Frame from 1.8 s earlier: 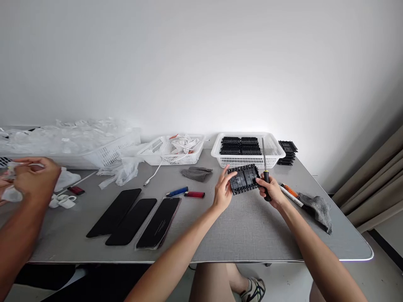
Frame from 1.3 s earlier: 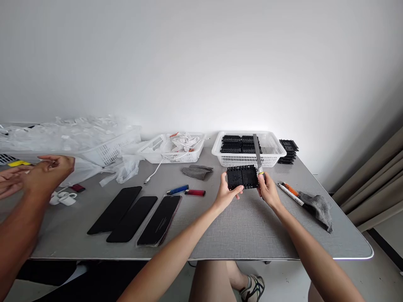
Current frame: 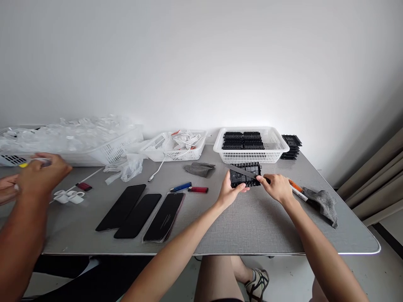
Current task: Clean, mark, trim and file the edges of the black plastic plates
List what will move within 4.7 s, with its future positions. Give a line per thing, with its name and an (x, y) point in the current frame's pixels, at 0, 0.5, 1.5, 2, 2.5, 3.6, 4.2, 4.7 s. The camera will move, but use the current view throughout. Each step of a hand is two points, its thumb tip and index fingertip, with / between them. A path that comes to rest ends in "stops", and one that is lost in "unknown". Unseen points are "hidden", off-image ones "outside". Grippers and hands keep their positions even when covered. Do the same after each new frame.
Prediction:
black plastic plate: (245, 175) (243, 174) (243, 174) (242, 174) (241, 173) (245, 184) (246, 184) (244, 181)
metal file with black and yellow handle: (253, 176) (254, 175) (261, 170) (265, 168) (268, 165) (264, 167) (258, 165) (247, 180)
left hand: (247, 183)/(239, 171) (246, 182)/(238, 171) (245, 181)/(239, 172) (244, 181)/(238, 172) (242, 180)/(238, 172) (234, 174)/(237, 182) (241, 179)/(239, 174) (239, 178)/(235, 175)
right hand: (257, 177)/(267, 187) (259, 175)/(267, 188) (265, 172)/(273, 183) (267, 171)/(274, 183) (270, 169)/(277, 182) (256, 176)/(260, 181) (264, 170)/(264, 182) (252, 181)/(261, 188)

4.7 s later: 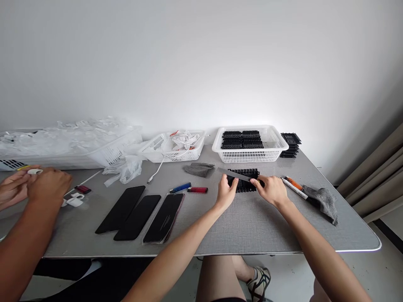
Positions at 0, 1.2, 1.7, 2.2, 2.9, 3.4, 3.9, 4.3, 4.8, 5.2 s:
black plastic plate: (243, 180) (244, 183) (240, 178) (248, 182) (240, 180) (240, 180) (239, 178) (238, 178) (237, 177) (235, 176)
metal file with black and yellow handle: (247, 179) (256, 166) (263, 164) (268, 164) (254, 171) (251, 173) stops
left hand: (238, 177)/(235, 174) (235, 174)/(237, 174) (233, 173)/(229, 175) (247, 184)/(242, 176) (240, 180)/(236, 172) (241, 180)/(232, 172) (239, 179)/(230, 171) (238, 178)/(228, 169) stops
right hand: (251, 180)/(260, 187) (254, 174)/(265, 183) (256, 173)/(263, 180) (256, 176)/(266, 179) (259, 171)/(263, 188) (257, 175)/(261, 186) (255, 175)/(259, 190) stops

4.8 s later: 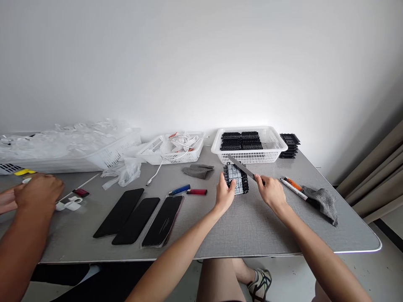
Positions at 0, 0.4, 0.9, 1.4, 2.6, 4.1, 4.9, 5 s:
black plastic plate: (236, 179) (234, 178) (230, 176) (250, 191) (242, 190) (244, 182) stops
metal file with black and yellow handle: (250, 174) (248, 175) (251, 178) (260, 168) (263, 168) (263, 161) (248, 180) (248, 180)
left hand: (237, 179)/(229, 172) (234, 178)/(227, 171) (230, 176)/(224, 172) (248, 191)/(245, 182) (240, 182)/(235, 180) (241, 182)/(237, 179) (238, 181)/(235, 177) (238, 180)/(235, 177)
right hand: (256, 175)/(260, 190) (253, 176)/(261, 191) (252, 177)/(260, 192) (253, 174)/(259, 183) (252, 180)/(261, 180) (263, 169)/(267, 181) (252, 179)/(258, 190) (252, 179)/(259, 190)

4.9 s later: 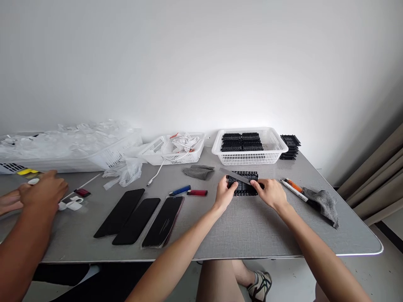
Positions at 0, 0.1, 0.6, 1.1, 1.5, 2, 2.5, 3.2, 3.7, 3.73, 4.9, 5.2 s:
black plastic plate: (242, 184) (242, 183) (242, 182) (240, 182) (241, 182) (239, 181) (238, 181) (238, 179) (238, 179) (238, 180) (238, 177) (243, 179)
metal file with black and yellow handle: (248, 181) (248, 182) (253, 178) (255, 174) (256, 172) (256, 173) (256, 173) (260, 171) (258, 171) (256, 172) (261, 169) (262, 171)
left hand: (239, 182)/(236, 178) (238, 182)/(235, 178) (237, 181)/(234, 178) (237, 181)/(233, 178) (237, 181)/(234, 178) (235, 180)/(232, 178) (235, 180)/(231, 177) (234, 179)/(230, 177) (234, 179)/(230, 174) (234, 179)/(231, 174) (235, 179)/(227, 175) (243, 184)/(235, 174)
right hand: (252, 180)/(259, 191) (253, 180)/(259, 191) (256, 179)/(263, 190) (259, 176)/(266, 187) (260, 175)/(268, 186) (260, 176)/(268, 185) (261, 175)/(268, 185) (264, 173)/(271, 185) (263, 173)/(268, 187) (261, 174)/(267, 188) (265, 170)/(270, 185) (254, 178)/(259, 184)

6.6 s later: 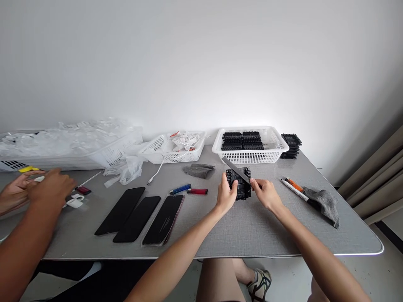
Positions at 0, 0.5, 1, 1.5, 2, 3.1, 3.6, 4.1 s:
black plastic plate: (239, 184) (236, 182) (235, 183) (233, 181) (243, 183) (236, 173) (235, 167) (238, 168)
metal file with black and yellow handle: (247, 179) (251, 173) (249, 173) (253, 174) (254, 177) (259, 168) (251, 180) (252, 180)
left hand: (237, 181)/(231, 174) (235, 180)/(231, 177) (233, 180)/(229, 177) (230, 178)/(226, 176) (235, 184)/(236, 185) (233, 174)/(231, 174) (235, 176)/(232, 175) (234, 176)/(232, 169)
right hand: (251, 179)/(256, 193) (256, 178)/(260, 189) (256, 177)/(261, 190) (257, 176)/(262, 189) (254, 173)/(250, 185) (258, 172)/(256, 183) (253, 180)/(261, 194) (255, 180)/(265, 192)

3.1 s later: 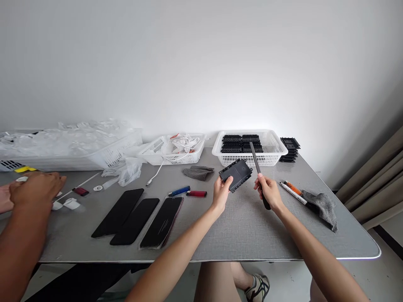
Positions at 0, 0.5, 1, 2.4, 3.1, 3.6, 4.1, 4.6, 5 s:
black plastic plate: (236, 175) (235, 169) (237, 171) (234, 174) (231, 176) (232, 173) (237, 178) (235, 177) (241, 182)
metal file with black and yellow handle: (259, 171) (251, 182) (252, 183) (260, 174) (256, 180) (262, 178) (257, 184) (264, 185) (257, 175)
left hand: (233, 176)/(231, 177) (235, 178)/(232, 177) (233, 178)/(232, 171) (229, 174)/(227, 169) (220, 172)/(221, 171) (225, 173)/(223, 167) (229, 179)/(232, 175) (229, 178)/(231, 174) (235, 180)/(233, 177)
right hand: (258, 175)/(256, 186) (253, 183)/(260, 196) (255, 183)/(264, 195) (263, 176)/(267, 190) (259, 181)/(267, 192) (266, 179)/(273, 190) (262, 185)/(272, 194) (267, 186)/(276, 195) (252, 181)/(260, 189)

